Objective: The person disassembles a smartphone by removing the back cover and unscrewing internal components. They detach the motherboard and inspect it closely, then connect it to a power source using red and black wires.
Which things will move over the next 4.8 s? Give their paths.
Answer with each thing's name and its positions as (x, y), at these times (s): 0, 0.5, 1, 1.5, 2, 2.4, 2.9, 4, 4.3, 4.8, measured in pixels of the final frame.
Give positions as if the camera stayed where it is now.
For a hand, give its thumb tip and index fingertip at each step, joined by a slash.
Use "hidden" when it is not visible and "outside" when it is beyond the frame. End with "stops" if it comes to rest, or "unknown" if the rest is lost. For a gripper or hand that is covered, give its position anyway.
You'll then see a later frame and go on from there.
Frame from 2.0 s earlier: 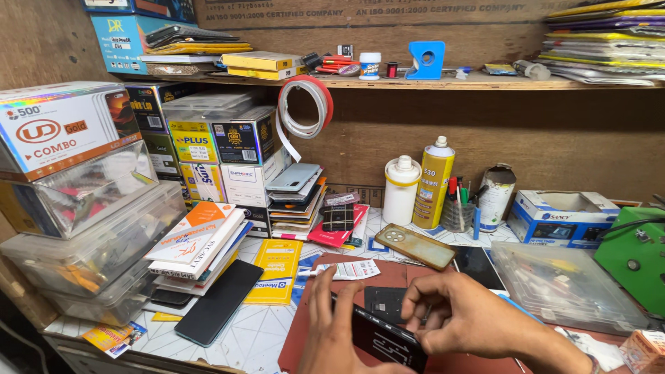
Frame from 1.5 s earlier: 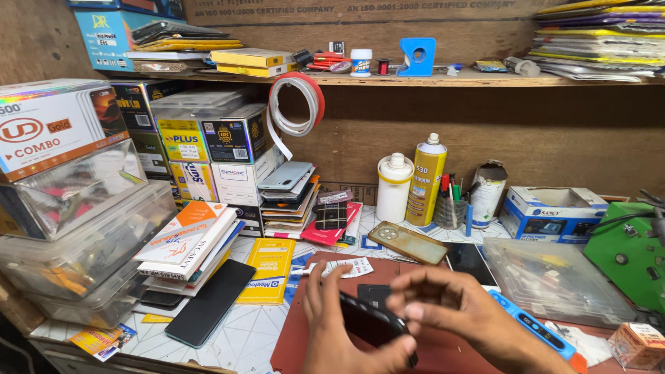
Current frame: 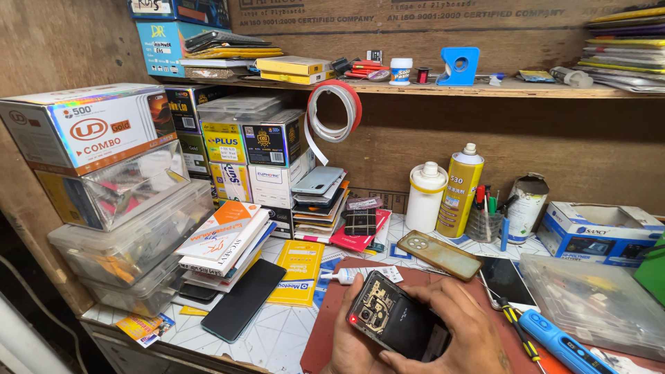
black smartphone under repair: (397, 320) (393, 323) (391, 325) (395, 325) (381, 322) (382, 324) (374, 320) (370, 322) stops
yellow and black screwdriver: (521, 332) (513, 321) (508, 313) (463, 270) (414, 288) (406, 290) (388, 289) (376, 276) stops
left hand: (353, 278)/(400, 286) (345, 278)/(418, 283) (334, 279)/(421, 282) (336, 279)/(425, 293) (339, 278)/(402, 270) (336, 279)/(404, 275) (331, 280)/(404, 276) (327, 282)/(383, 263) (327, 284)/(386, 267) (327, 283)/(389, 269)
right hand: (389, 353)/(407, 290) (428, 320)/(443, 274) (505, 333)/(528, 328) (466, 285)/(492, 233) (411, 299)/(437, 257) (407, 303)/(430, 259) (380, 299)/(392, 259) (371, 286)/(373, 238) (371, 283)/(371, 236) (365, 279)/(367, 231)

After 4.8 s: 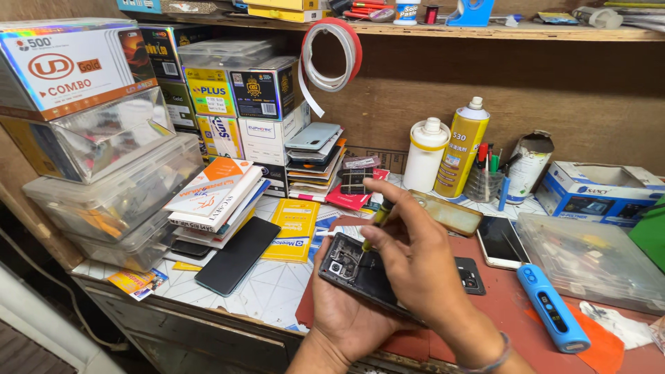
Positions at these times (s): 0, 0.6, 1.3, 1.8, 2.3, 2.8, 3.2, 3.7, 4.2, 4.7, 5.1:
black smartphone under repair: (366, 274) (373, 278) (374, 275) (377, 275) (381, 277) (382, 273) (379, 268) (370, 278) (345, 259) (349, 247) (383, 248)
black inner phone frame cover: hidden hidden hidden hidden hidden hidden (388, 271) (391, 243) (434, 242) (431, 265) (466, 248)
yellow and black screwdriver: (375, 224) (382, 220) (392, 212) (399, 215) (484, 235) (486, 246) (488, 256) stops
left hand: (324, 236)/(392, 222) (326, 237)/(386, 217) (319, 234)/(391, 210) (321, 233)/(402, 216) (318, 236)/(406, 241) (317, 231)/(404, 242) (321, 234)/(394, 230) (317, 233)/(403, 220) (278, 228)/(359, 212) (285, 230)/(357, 210) (326, 210)/(396, 213)
right hand: (365, 232)/(369, 180) (372, 233)/(377, 176) (387, 231)/(404, 164) (394, 230)/(418, 167) (475, 251)/(482, 218) (417, 279)/(424, 223) (373, 305)/(371, 229) (393, 277)/(397, 209) (422, 264)/(434, 204) (420, 291)/(422, 226) (425, 259)/(421, 233)

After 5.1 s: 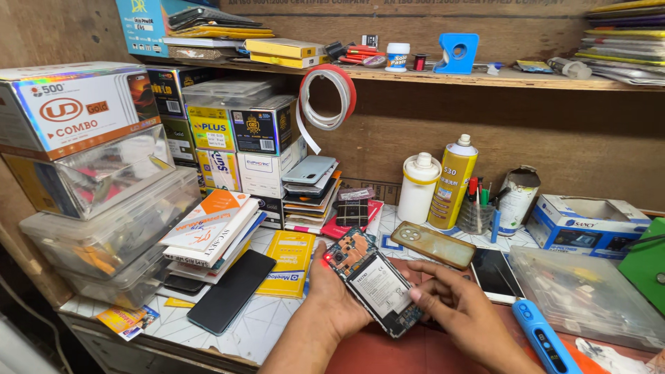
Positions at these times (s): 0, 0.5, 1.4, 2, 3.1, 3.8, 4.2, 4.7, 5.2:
black smartphone under repair: (373, 283) (391, 298) (399, 297) stops
left hand: (317, 244)/(385, 247) (348, 246)/(390, 256) (398, 333)/(392, 262) (394, 317)/(392, 268) (402, 327)/(401, 317) (401, 340)/(408, 320) (406, 332)/(406, 322) (403, 327)/(403, 316) (400, 324)/(400, 313)
right hand: (414, 294)/(410, 268) (423, 321)/(414, 309) (432, 325)/(422, 310) (430, 322)/(422, 310) (435, 323)/(425, 309) (436, 322)/(425, 309) (434, 324)/(424, 309) stops

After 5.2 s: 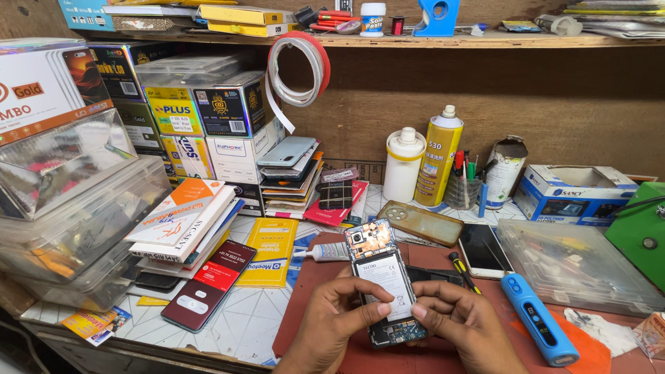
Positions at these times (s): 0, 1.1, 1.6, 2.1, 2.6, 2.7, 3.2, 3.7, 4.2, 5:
left hand: (386, 312)/(385, 301) (357, 284)/(359, 273) (353, 284)/(356, 277) (358, 293)/(356, 271) (388, 304)/(356, 237) (386, 298)/(366, 243) (380, 319)/(390, 299) (380, 330)/(372, 246) (390, 333)/(347, 232) (390, 332)/(346, 229)

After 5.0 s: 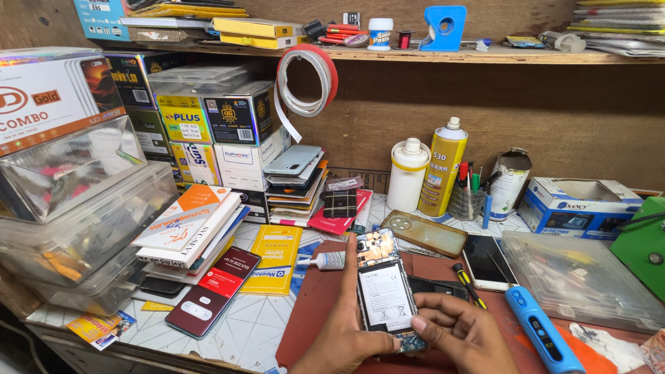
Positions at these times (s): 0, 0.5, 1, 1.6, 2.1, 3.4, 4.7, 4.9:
black smartphone under repair: (388, 292) (388, 292) (389, 290) (387, 294) (384, 298) (377, 302) (381, 304) (384, 303)
left hand: (394, 341)/(351, 238) (376, 339)/(368, 245) (402, 342)/(398, 319) (383, 317)/(380, 311) (361, 298)/(356, 287) (362, 319)/(351, 256) (365, 315)/(357, 255) (365, 316)/(361, 255)

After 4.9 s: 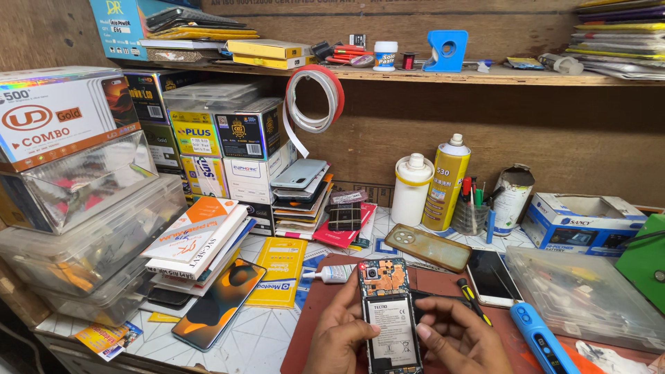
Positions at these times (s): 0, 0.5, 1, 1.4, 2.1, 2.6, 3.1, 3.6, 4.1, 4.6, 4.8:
black smartphone under repair: (390, 317) (397, 318) (403, 318) (402, 318) (382, 318) (383, 318) (385, 319) (386, 322) (383, 333) (383, 328) (381, 324)
left hand: (371, 330)/(367, 268) (377, 317)/(377, 275) (384, 317)/(392, 283) (392, 338)/(391, 282) (376, 330)/(369, 272) (379, 328)/(367, 269) (381, 329)/(369, 270) (380, 330)/(376, 272) (380, 339)/(387, 297) (380, 331)/(390, 296) (378, 327)/(388, 296)
right hand: (422, 330)/(423, 306) (420, 335)/(421, 298) (432, 338)/(426, 297) (434, 340)/(435, 302) (418, 352)/(422, 328) (411, 361)/(411, 341) (410, 361)/(413, 345) (412, 365)/(415, 347) outside/(411, 370) (406, 371)/(403, 351) (404, 368)/(403, 351)

